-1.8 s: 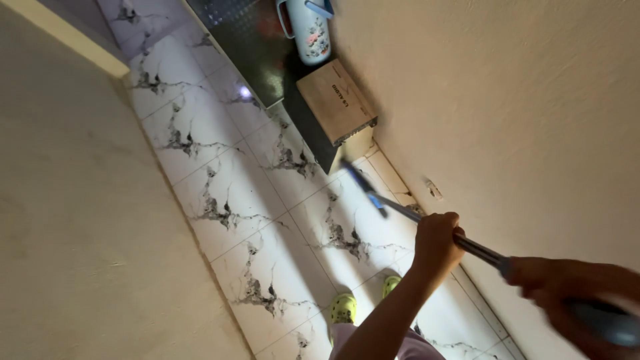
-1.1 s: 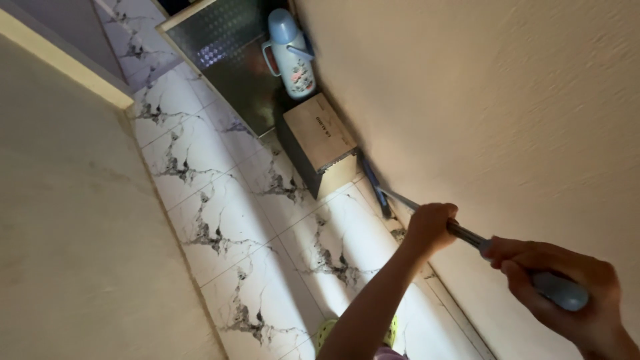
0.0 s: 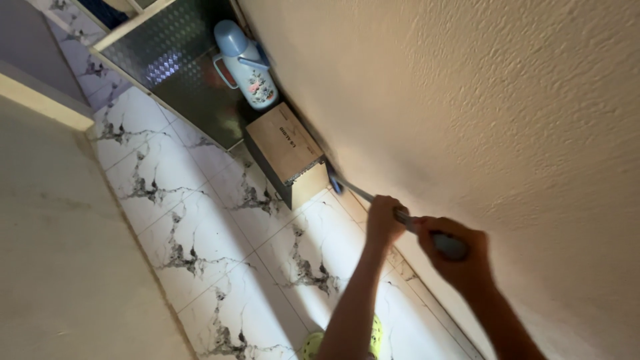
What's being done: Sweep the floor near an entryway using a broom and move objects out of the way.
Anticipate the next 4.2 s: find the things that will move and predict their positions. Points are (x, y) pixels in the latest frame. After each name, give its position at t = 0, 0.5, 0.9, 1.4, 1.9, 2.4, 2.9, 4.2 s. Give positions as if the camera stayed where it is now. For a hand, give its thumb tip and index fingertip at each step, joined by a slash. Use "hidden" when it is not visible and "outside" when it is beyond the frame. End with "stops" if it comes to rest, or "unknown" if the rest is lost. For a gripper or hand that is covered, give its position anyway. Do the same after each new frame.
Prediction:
blue broom with grey handle: (364, 195) (365, 182) (367, 217) (378, 272) (291, 320) (254, 345) (221, 297) (217, 154)
left hand: (406, 207)/(398, 217) (411, 196)/(409, 208) (407, 234)/(402, 239) (435, 293)/(429, 307) (354, 325)/(348, 338) (318, 357)/(309, 358) (278, 302)/(274, 310) (280, 152)/(274, 156)
right hand: (420, 233)/(421, 222) (438, 233)/(438, 221) (419, 267)/(419, 251) (466, 347)/(461, 324) outside outside outside (234, 136)/(236, 130)

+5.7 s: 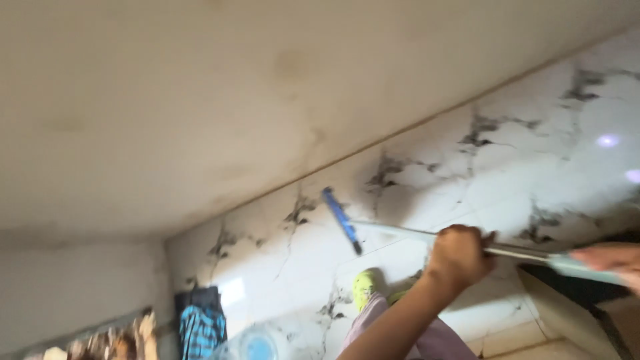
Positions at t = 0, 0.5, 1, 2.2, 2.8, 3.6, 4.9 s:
blue broom with grey handle: (418, 235) (248, 263) (373, 217) (487, 199) (473, 238) (575, 240) (622, 105)
left hand: (490, 252)/(478, 257) (291, 260)/(287, 260) (396, 241)/(390, 242) (557, 228)/(546, 220) (506, 250)/(503, 239) (610, 269)/(612, 260) outside

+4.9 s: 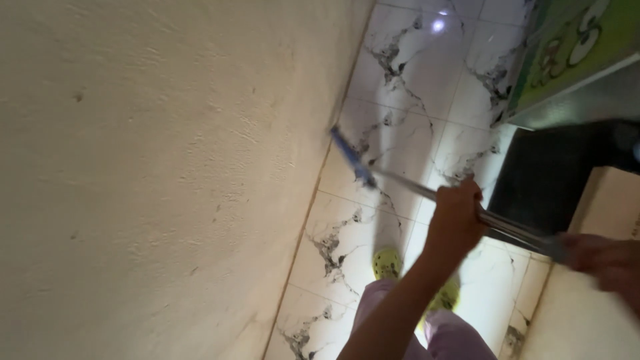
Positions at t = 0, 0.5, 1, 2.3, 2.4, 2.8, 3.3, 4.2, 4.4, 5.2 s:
blue broom with grey handle: (421, 190) (402, 140) (419, 129) (373, 174) (378, 155) (473, 250) (482, 163) (544, 116) (518, 81) outside
left hand: (478, 212)/(474, 202) (438, 153)/(438, 151) (466, 139)/(462, 134) (376, 226)/(378, 222) (381, 215)/(388, 206) (483, 311)/(475, 301) (505, 220)/(504, 212) (547, 174)/(552, 163) (517, 127)/(524, 121) (512, 52)/(522, 36)
right hand: (500, 246)/(499, 234) (492, 163)/(495, 159) (548, 108)/(546, 101) (372, 233)/(369, 241) (376, 225)/(374, 224) (461, 320)/(456, 319) (513, 228)/(502, 230) (543, 161)/(535, 167) (517, 117)/(512, 129) (517, 38)/(512, 45)

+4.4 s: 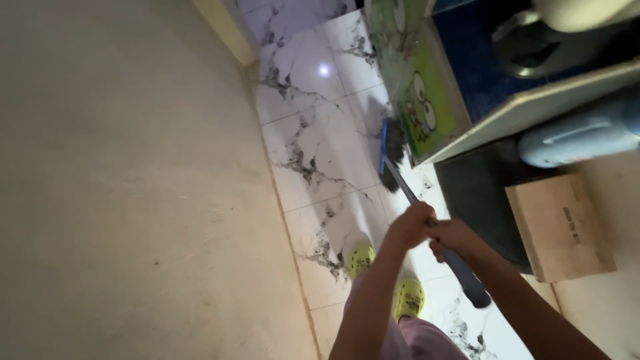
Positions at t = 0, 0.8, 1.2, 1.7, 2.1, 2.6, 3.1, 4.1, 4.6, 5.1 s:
blue broom with grey handle: (409, 194) (360, 136) (408, 209) (492, 267) (517, 282) (415, 230) (354, 186) (307, 124) (316, 134) (298, 72)
left hand: (434, 230)/(436, 223) (389, 179)/(388, 165) (462, 252)/(455, 248) (546, 316)/(555, 310) (606, 341)/(587, 330) (467, 266)/(459, 264) (394, 214)/(391, 210) (346, 122)/(342, 118) (367, 112)/(359, 114) (341, 75)/(337, 81)
right hand: (428, 229)/(432, 240) (385, 172)/(385, 178) (467, 262)/(460, 258) (564, 316)/(569, 337) (612, 350)/(600, 339) (474, 277)/(480, 290) (392, 224)/(395, 230) (353, 118)/(358, 121) (372, 93)/(377, 101) (350, 85)/(354, 88)

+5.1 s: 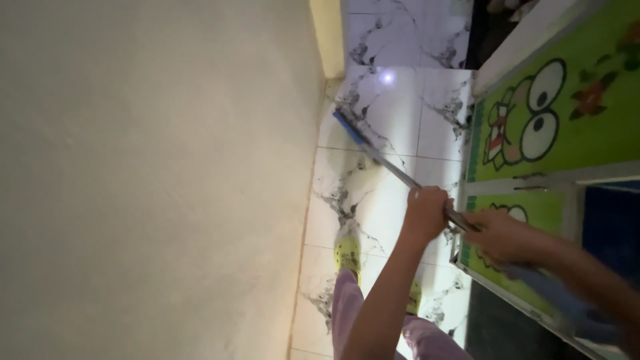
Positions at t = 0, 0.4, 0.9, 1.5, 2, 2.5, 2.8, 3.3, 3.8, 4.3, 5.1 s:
blue broom with grey handle: (404, 177) (365, 192) (355, 188) (357, 152) (365, 121) (381, 108) (368, 104) (368, 105) (401, 97) (410, 178) (395, 139)
left hand: (451, 206)/(443, 210) (407, 217)/(402, 216) (396, 207)/(391, 211) (392, 183)/(388, 180) (393, 152)/(391, 148) (404, 142)/(404, 137) (402, 134)/(400, 131) (402, 137)/(398, 135) (426, 131)/(425, 130) (427, 220)/(420, 216) (389, 190)/(402, 162)
right hand: (463, 238)/(462, 237) (417, 240)/(414, 231) (407, 233)/(407, 226) (404, 199)/(400, 195) (404, 161)/(399, 161) (418, 145)/(414, 146) (415, 138)/(412, 139) (417, 140)/(413, 141) (441, 154)/(441, 154) (457, 272)/(452, 268) (402, 216)/(401, 217)

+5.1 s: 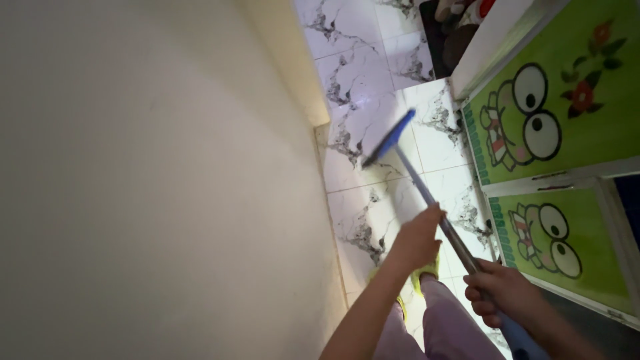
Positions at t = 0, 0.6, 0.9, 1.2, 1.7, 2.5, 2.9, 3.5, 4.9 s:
blue broom with grey handle: (424, 191) (428, 137) (428, 142) (434, 137) (497, 257) (502, 241) (558, 261) (551, 236) (505, 94)
left hand: (436, 241)/(439, 211) (426, 180)/(416, 143) (436, 189)/(428, 154) (441, 191)/(431, 154) (539, 308)/(521, 304) (528, 277)/(521, 273) (587, 321)/(596, 307) (578, 289)/(585, 276) (521, 136)/(521, 124)
right hand: (463, 269)/(462, 269) (439, 173)/(439, 176) (439, 176)/(438, 180) (462, 190)/(451, 180) outside (572, 359)/(553, 330) (567, 315)/(562, 317) (579, 299)/(558, 274) (521, 128)/(514, 129)

